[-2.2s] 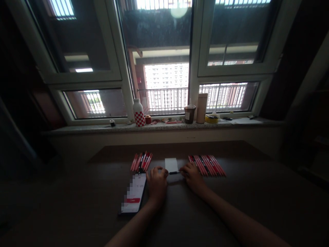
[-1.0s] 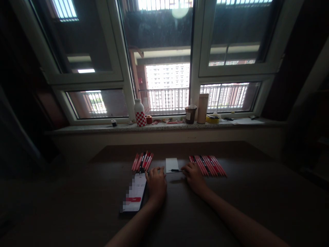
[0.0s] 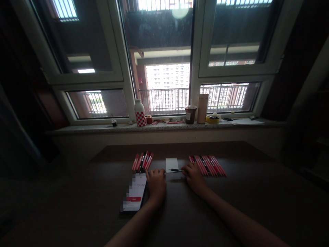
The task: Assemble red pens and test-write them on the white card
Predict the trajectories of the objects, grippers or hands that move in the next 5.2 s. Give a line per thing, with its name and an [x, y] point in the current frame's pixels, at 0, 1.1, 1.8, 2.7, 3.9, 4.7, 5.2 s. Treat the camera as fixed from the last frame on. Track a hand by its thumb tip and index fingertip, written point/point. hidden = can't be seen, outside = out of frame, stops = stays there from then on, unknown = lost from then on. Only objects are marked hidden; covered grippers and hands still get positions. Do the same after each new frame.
left hand: [162, 175]/[166, 173] [165, 174]/[169, 175] [167, 174]/[170, 175] [167, 171]/[169, 179] [167, 173]/[169, 174] stops

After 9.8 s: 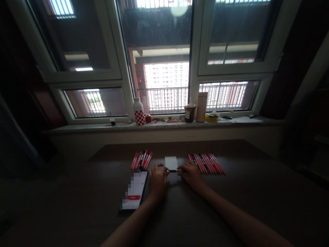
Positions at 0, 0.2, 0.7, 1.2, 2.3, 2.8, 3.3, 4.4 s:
pen with black grip: [176, 171] [177, 171] [179, 167] [188, 169] [187, 170] [187, 170] [188, 169] [185, 164]
white card: [171, 163] [171, 163] [171, 163] [171, 163] [172, 166] [171, 167] [171, 168] [174, 175]
left hand: [167, 172]/[168, 170] [165, 172]/[166, 170] [168, 172]/[169, 170] [170, 172]/[170, 171] [171, 177]/[172, 172] stops
right hand: [178, 174]/[177, 170] [179, 173]/[180, 169] [181, 165]/[181, 165] [193, 156]/[191, 162] [196, 156]/[193, 165] [196, 155]/[193, 165] [196, 155]/[192, 163] [183, 162]/[184, 163]

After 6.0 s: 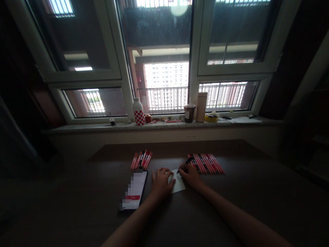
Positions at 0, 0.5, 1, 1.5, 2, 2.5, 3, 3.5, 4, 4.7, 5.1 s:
white card: [177, 181] [177, 181] [177, 181] [177, 181] [177, 181] [177, 181] [176, 179] [175, 178] [173, 169] stops
left hand: [174, 180]/[174, 175] [174, 180]/[174, 175] [174, 180]/[174, 175] [174, 180]/[173, 175] [174, 180]/[174, 175] [174, 180]/[174, 175] [173, 179]/[174, 174] [174, 180]/[172, 175] [171, 177]/[171, 171] [169, 175]/[172, 169] [169, 174]/[170, 167]
right hand: [180, 169]/[179, 171] [180, 170]/[179, 170] [180, 170]/[179, 170] [180, 169]/[179, 169] [181, 169]/[180, 169] [182, 168]/[181, 169] [183, 163]/[181, 165] [184, 163]/[187, 155] [183, 167]/[190, 152] [182, 166]/[183, 158] [184, 165]/[181, 158]

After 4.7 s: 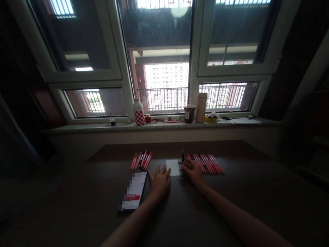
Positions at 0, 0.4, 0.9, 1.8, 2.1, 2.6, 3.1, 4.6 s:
pen with black grip: [183, 165] [182, 160] [177, 170] [176, 172] [175, 170] [185, 162] [186, 163] [190, 160]
left hand: [169, 175]/[172, 169] [168, 174]/[170, 167] [168, 171]/[169, 164] [164, 171]/[167, 168] [165, 170]/[166, 163] [169, 175]/[170, 169] [169, 176]/[171, 171] [170, 177]/[171, 173]
right hand: [182, 166]/[183, 158] [183, 165]/[181, 159] [182, 171]/[176, 168] [181, 174]/[178, 172] [181, 173]/[178, 170] [188, 166]/[187, 162] [189, 167]/[187, 165] [192, 166]/[192, 163]

